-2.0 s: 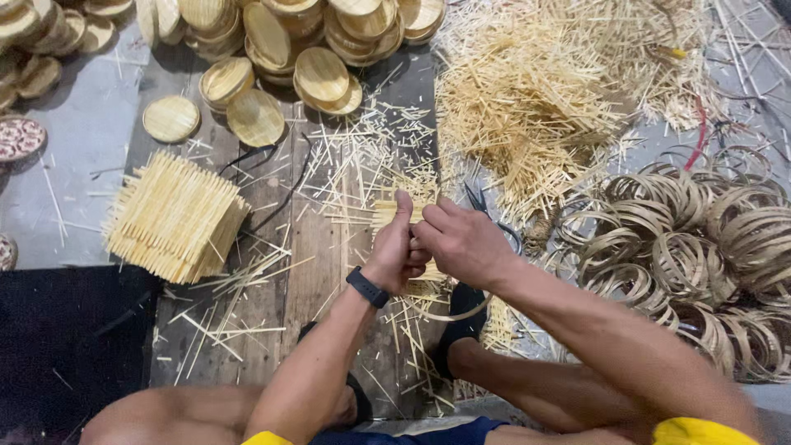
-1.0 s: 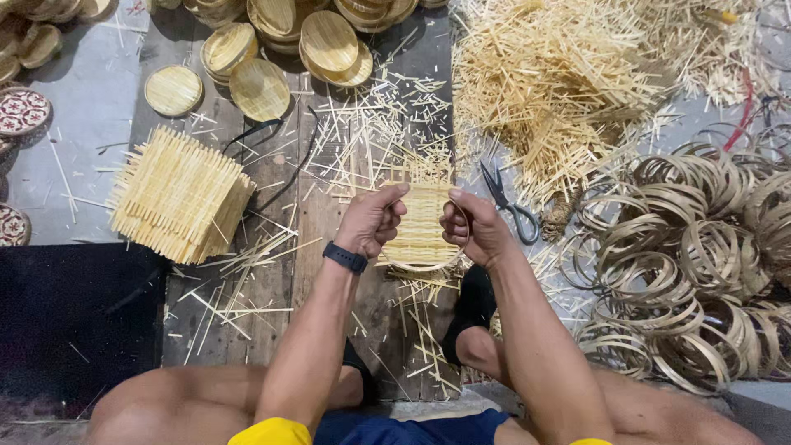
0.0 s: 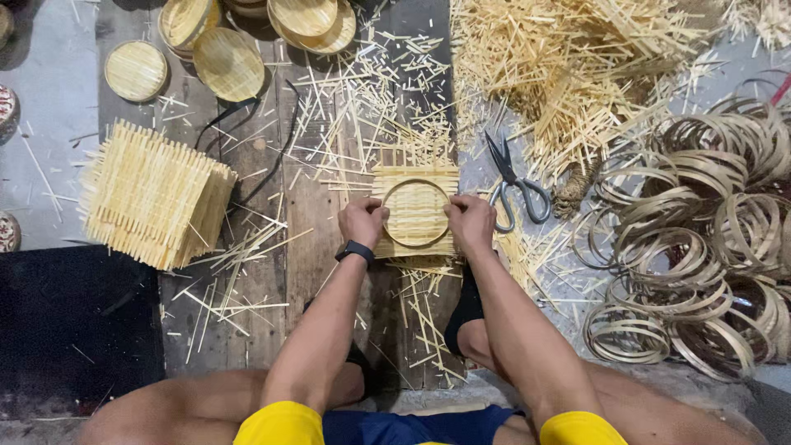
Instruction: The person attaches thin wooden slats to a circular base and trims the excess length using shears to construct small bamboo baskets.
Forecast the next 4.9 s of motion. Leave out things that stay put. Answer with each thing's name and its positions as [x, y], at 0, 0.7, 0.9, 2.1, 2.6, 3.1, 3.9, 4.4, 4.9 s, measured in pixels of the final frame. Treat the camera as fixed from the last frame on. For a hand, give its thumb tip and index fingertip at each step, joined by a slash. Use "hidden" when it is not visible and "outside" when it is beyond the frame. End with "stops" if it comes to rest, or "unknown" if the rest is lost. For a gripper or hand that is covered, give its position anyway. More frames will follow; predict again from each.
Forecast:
thin bamboo hoop: [415, 213] [415, 216] [417, 218] [419, 222] [415, 229] [408, 226] hidden hidden hidden
woven bamboo slat mat: [415, 210] [415, 210] [415, 210] [426, 213] [420, 218] [414, 222] [414, 194] [437, 184] [425, 183]
large metal shears: [513, 183] [513, 183] [513, 183] [513, 183] [513, 183] [502, 188] [493, 198] [488, 237] [476, 229]
round wooden press with block handle: hidden hidden hidden hidden hidden hidden [395, 228] [412, 218] [412, 218]
left hand: [383, 210]/[378, 203] [383, 213]/[376, 207] [384, 215]/[378, 210] [421, 192]/[419, 188] [417, 194]/[413, 193] [416, 209]/[410, 196] [411, 239]/[385, 204] [418, 242]/[423, 207] [427, 236]/[409, 204]
right hand: [448, 206]/[454, 198] [447, 210]/[453, 204] [448, 213]/[453, 206] [412, 253]/[413, 270] [437, 216]/[441, 220] [482, 179]/[486, 185] [491, 233]/[509, 215] [473, 261]/[489, 264] [475, 247]/[493, 240]

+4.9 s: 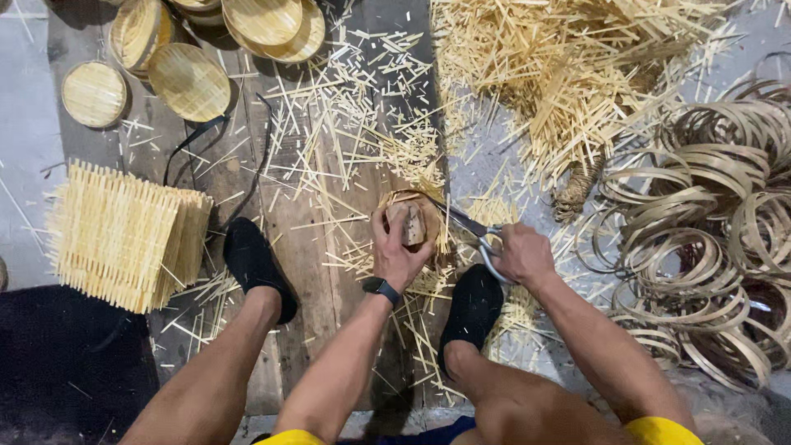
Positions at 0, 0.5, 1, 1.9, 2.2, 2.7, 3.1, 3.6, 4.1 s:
woven bamboo slat mat: [408, 199] [409, 201] [417, 207] [419, 214] hidden hidden hidden hidden hidden
left hand: [427, 241]/[404, 209] [422, 245]/[414, 210] [420, 247]/[411, 208] [430, 256]/[419, 218] [420, 256]/[430, 227] [430, 260]/[415, 216] [418, 251]/[408, 213] [415, 253]/[424, 220] [423, 252]/[434, 229]
right hand: [483, 247]/[505, 236] [479, 237]/[503, 223] [485, 236]/[505, 221] [482, 246]/[506, 228] [486, 236]/[500, 223] [494, 236]/[505, 225] [497, 235]/[507, 226] [492, 230]/[506, 216] [484, 234]/[502, 213]

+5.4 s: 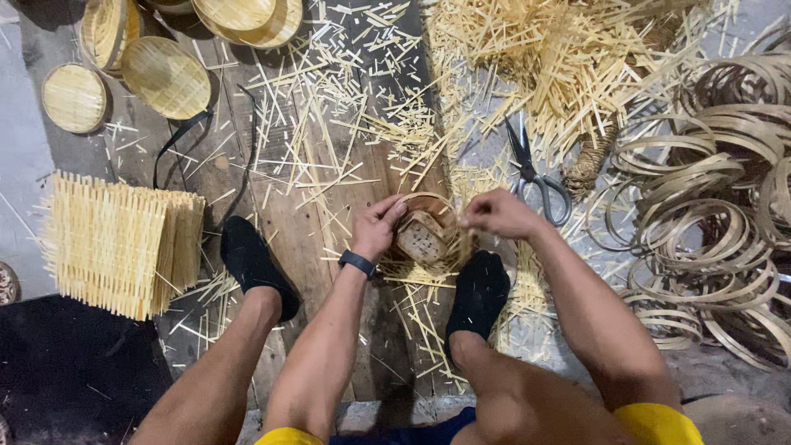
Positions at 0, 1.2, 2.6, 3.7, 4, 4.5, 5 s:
thin bamboo hoop: [426, 225] [409, 232] hidden hidden hidden hidden hidden
woven bamboo slat mat: [109, 244] [109, 244] [109, 244] [109, 244] [109, 244] [103, 243] [265, 173]
left hand: [403, 206]/[401, 196] [384, 246]/[389, 238] [402, 212]/[407, 202] [395, 215]/[389, 204] [247, 199]/[227, 185] [171, 241]/[146, 232] [296, 229]/[295, 206]
right hand: [464, 221]/[466, 221] [437, 231]/[441, 236] [417, 249]/[422, 248] [443, 221]/[432, 227] [440, 224]/[436, 220] [443, 226]/[441, 235] [454, 206]/[442, 209]

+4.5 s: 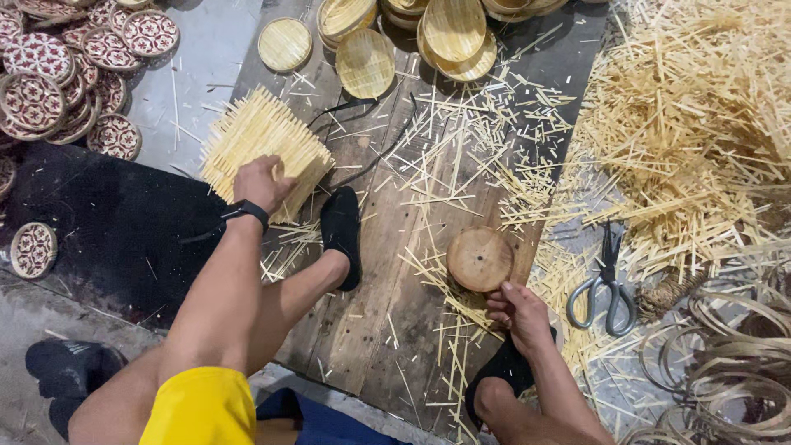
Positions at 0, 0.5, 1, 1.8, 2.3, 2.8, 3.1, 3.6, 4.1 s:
woven bamboo slat mat: [260, 151] [445, 163] [480, 257] [489, 252] stops
thin bamboo hoop: hidden hidden hidden hidden [596, 298] [556, 335] [532, 369] [516, 309] [482, 283]
left hand: [295, 178]/[280, 161] [418, 218]/[433, 200] [448, 252]/[440, 240] [451, 222]/[435, 201] [547, 257]/[559, 253] [523, 274]/[529, 294] [514, 239]/[527, 294] [489, 218]/[499, 254] [479, 217]/[478, 237]
right hand: [508, 284]/[499, 291] [539, 269]/[521, 268] [505, 275]/[510, 279] [652, 356]/[670, 357] [652, 330]/[646, 322] [574, 320]/[588, 290] [522, 322]/[533, 310] [517, 256]/[532, 246] [538, 246]/[540, 280]

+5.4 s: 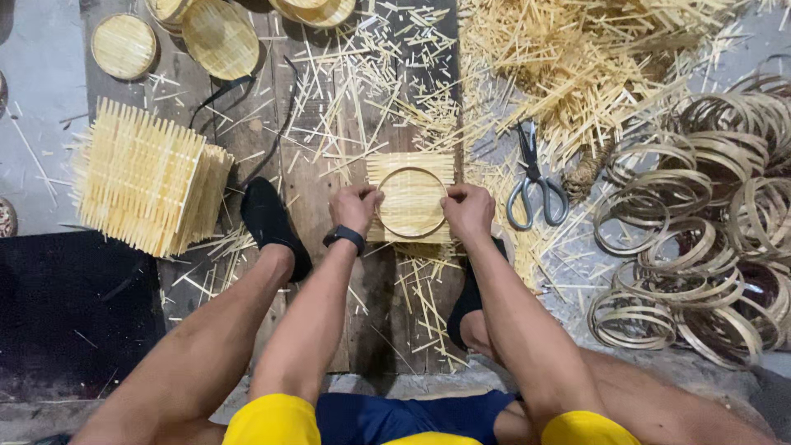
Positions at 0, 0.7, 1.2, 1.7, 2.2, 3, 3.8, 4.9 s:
large metal shears: [534, 180] [534, 180] [534, 180] [534, 180] [534, 180] [534, 180] [514, 212] [475, 215]
round wooden press with block handle: hidden hidden hidden hidden hidden [408, 190] [413, 199] [425, 207]
woven bamboo slat mat: [412, 197] [412, 197] [412, 197] [422, 202] [419, 207] [434, 224] hidden hidden
left hand: [379, 194]/[373, 189] [380, 199]/[373, 194] [380, 201]/[373, 197] [422, 180]/[421, 171] [418, 175]/[414, 179] [402, 221]/[407, 220] [422, 217]/[409, 171] [425, 231]/[428, 194]
right hand: [445, 200]/[449, 193] [443, 203]/[450, 195] [444, 204]/[451, 198] [406, 236]/[405, 251] [443, 195]/[451, 203] [594, 192]/[612, 192] [511, 237]/[511, 226] [488, 226]/[504, 218]

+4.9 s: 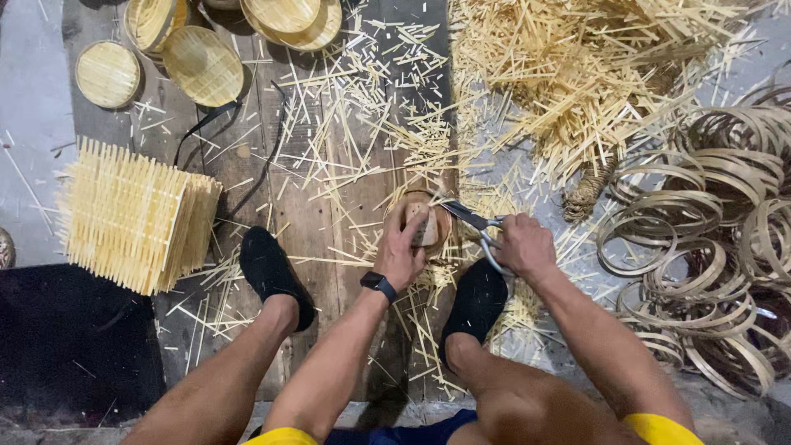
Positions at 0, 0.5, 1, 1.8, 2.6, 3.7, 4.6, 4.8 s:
large metal shears: [480, 225] [483, 221] [477, 218] [483, 221] [478, 220] [467, 218] [525, 204] [525, 204]
round wooden press with block handle: [421, 224] [423, 226] [424, 231] [416, 235] [416, 228] [425, 236] [429, 250] [429, 250]
left hand: [422, 248]/[424, 211] [428, 246]/[416, 206] [418, 252]/[425, 218] [430, 246]/[418, 208] [420, 244]/[406, 208] [427, 262]/[443, 230] [414, 221]/[414, 215] [406, 217]/[408, 216]
right hand: [493, 238]/[511, 229] [499, 234]/[517, 222] [487, 236]/[509, 222] [489, 238]/[515, 219] [496, 235]/[511, 219] [484, 234]/[504, 221] [449, 239]/[456, 243] [453, 232]/[451, 238]

